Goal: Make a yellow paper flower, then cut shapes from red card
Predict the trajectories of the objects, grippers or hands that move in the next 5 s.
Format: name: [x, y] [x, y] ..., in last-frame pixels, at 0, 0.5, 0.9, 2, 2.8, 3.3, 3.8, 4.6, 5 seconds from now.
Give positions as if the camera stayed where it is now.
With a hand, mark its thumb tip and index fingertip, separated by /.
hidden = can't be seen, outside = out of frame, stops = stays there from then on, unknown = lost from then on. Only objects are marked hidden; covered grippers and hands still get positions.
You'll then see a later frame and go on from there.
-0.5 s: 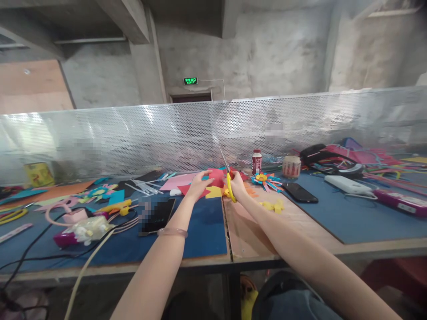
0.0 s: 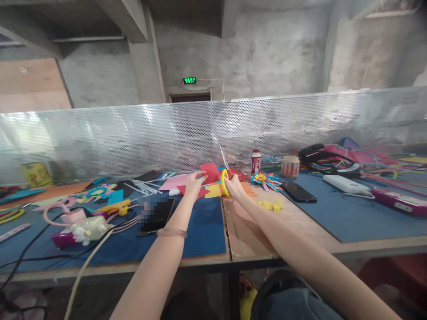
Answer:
scissors with yellow and red handles: [225, 174] [218, 173] [226, 171] [223, 182] stops
small red card piece: [210, 172] [203, 171] [206, 170] [195, 161] [199, 162] stops
left hand: [208, 176]/[207, 172] [204, 174]/[192, 166] [208, 175]/[205, 175] [199, 166]/[195, 167] [206, 167]/[202, 166] [207, 167]/[204, 165] [204, 166]/[202, 166] [207, 166]/[208, 168] [205, 165]/[206, 168]
right hand: [221, 176]/[227, 178] [218, 173]/[224, 177] [224, 170]/[226, 176] [217, 186]/[222, 186] [217, 186]/[221, 184] [218, 184]/[222, 185] [217, 186]/[223, 188] [220, 187]/[222, 189] [224, 186]/[223, 190]

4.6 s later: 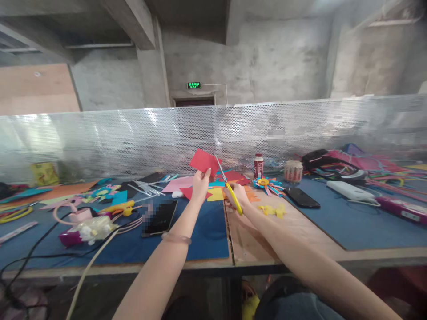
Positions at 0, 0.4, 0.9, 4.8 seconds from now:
scissors with yellow and red handles: [228, 186] [229, 186] [228, 187] [239, 188]
small red card piece: [204, 163] [204, 162] [201, 163] [218, 160]
left hand: [211, 169]/[211, 171] [208, 168]/[210, 171] [203, 166]/[206, 171] [221, 174]/[219, 178]
right hand: [223, 190]/[225, 192] [227, 189]/[226, 194] [223, 189]/[225, 196] [247, 201]/[242, 200]

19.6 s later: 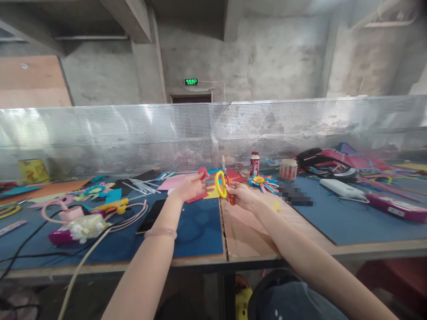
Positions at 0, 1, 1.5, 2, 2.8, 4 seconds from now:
small red card piece: [203, 173] [210, 171] [209, 167] stops
left hand: [205, 173]/[209, 177] [214, 169]/[214, 174] [214, 166]/[215, 171] [216, 167]/[216, 173] stops

